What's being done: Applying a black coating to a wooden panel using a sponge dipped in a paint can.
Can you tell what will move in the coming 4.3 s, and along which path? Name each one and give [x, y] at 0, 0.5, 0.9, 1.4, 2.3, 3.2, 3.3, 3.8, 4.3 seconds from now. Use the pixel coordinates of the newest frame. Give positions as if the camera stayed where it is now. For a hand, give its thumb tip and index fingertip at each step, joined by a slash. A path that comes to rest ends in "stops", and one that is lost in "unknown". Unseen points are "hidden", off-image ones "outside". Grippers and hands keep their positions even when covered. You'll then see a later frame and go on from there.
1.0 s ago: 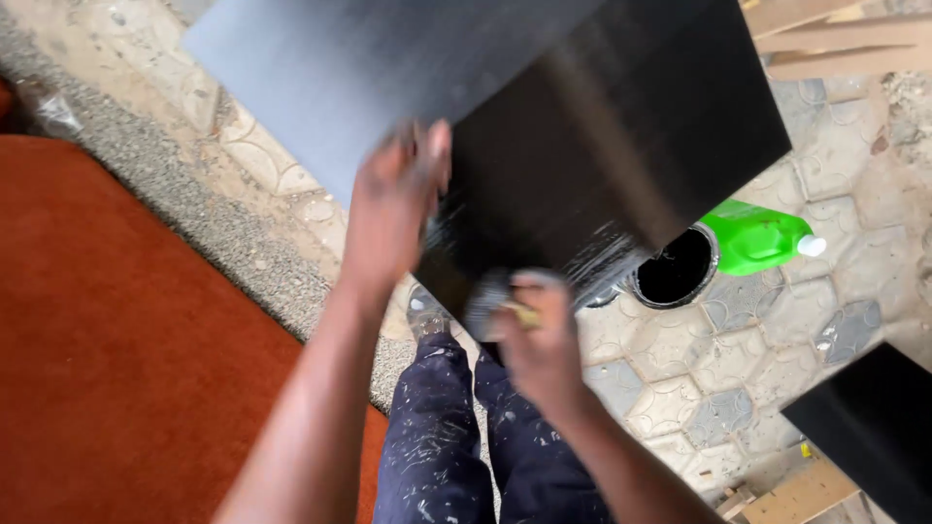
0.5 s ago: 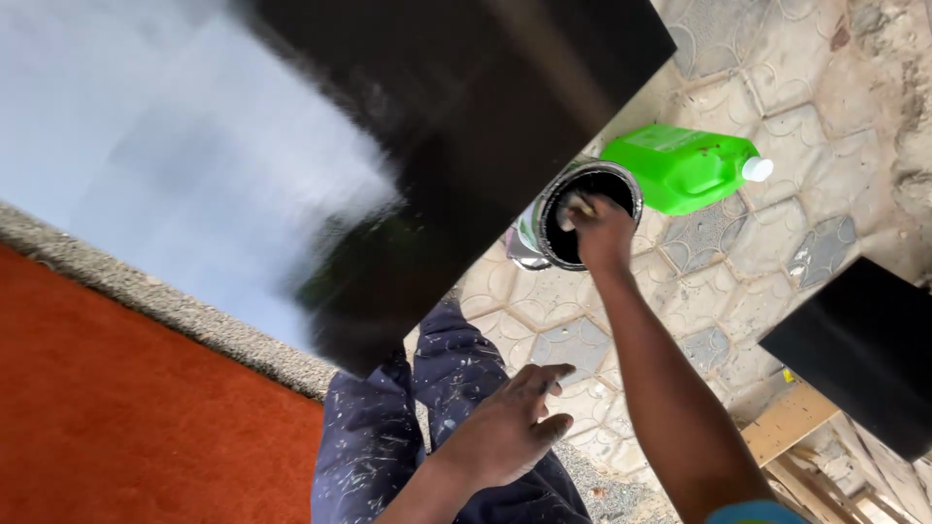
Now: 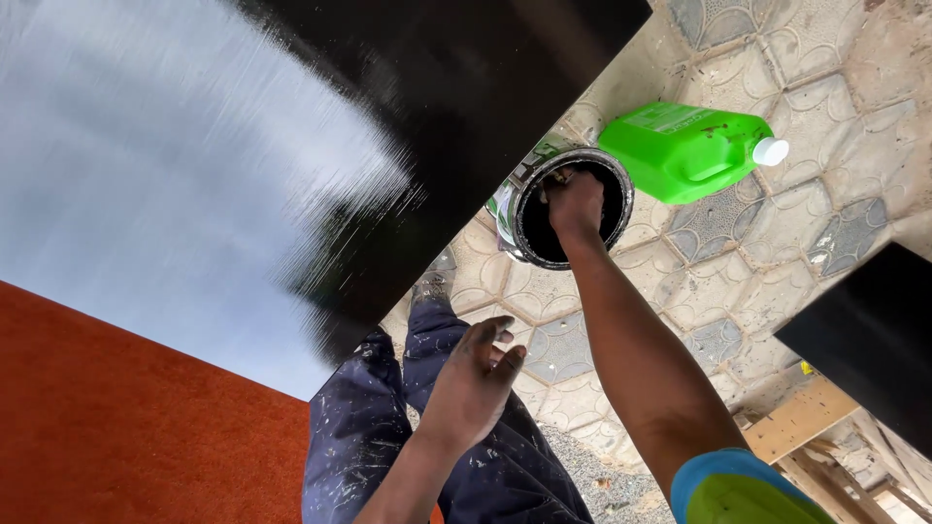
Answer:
paint-soaked yellow sponge: [555, 183] [561, 216] [553, 224] [599, 228] outside [51, 130] outside outside outside
left hand: [520, 348]/[512, 319] [523, 300]/[497, 258] [527, 283]/[511, 232] [547, 311]/[569, 320] outside outside outside outside outside
right hand: [547, 185]/[550, 181] [569, 199]/[572, 207] [549, 205]/[560, 211] [603, 212]/[579, 198] outside [45, 124]/[54, 87] outside outside outside

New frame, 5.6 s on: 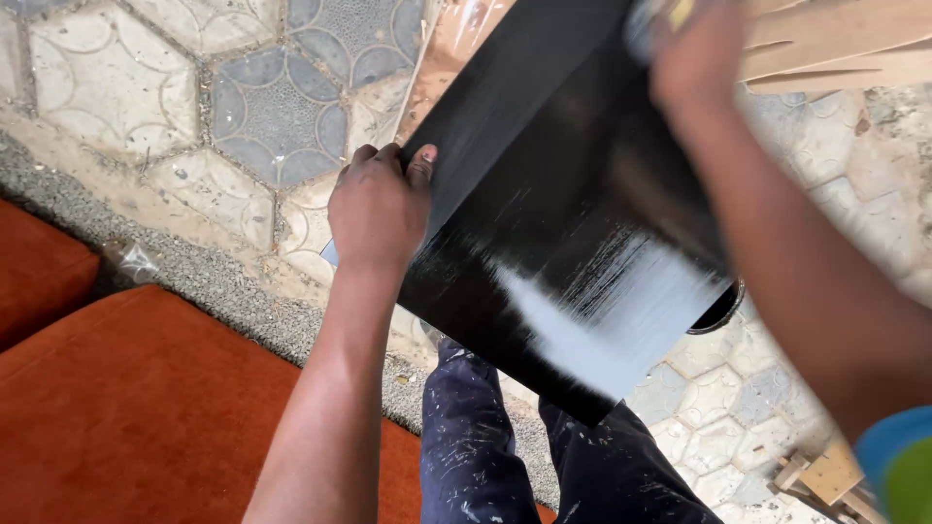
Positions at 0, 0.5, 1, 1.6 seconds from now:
paint-soaked yellow sponge: [658, 20] [356, 366] [742, 324] [675, 279]
left hand: [431, 144]/[400, 165] [380, 164]/[345, 236] [706, 393]/[690, 398] [725, 386]/[703, 363]
right hand: [629, 44]/[651, 27] [377, 362]/[370, 344] [747, 325]/[756, 317] [674, 280]/[675, 275]

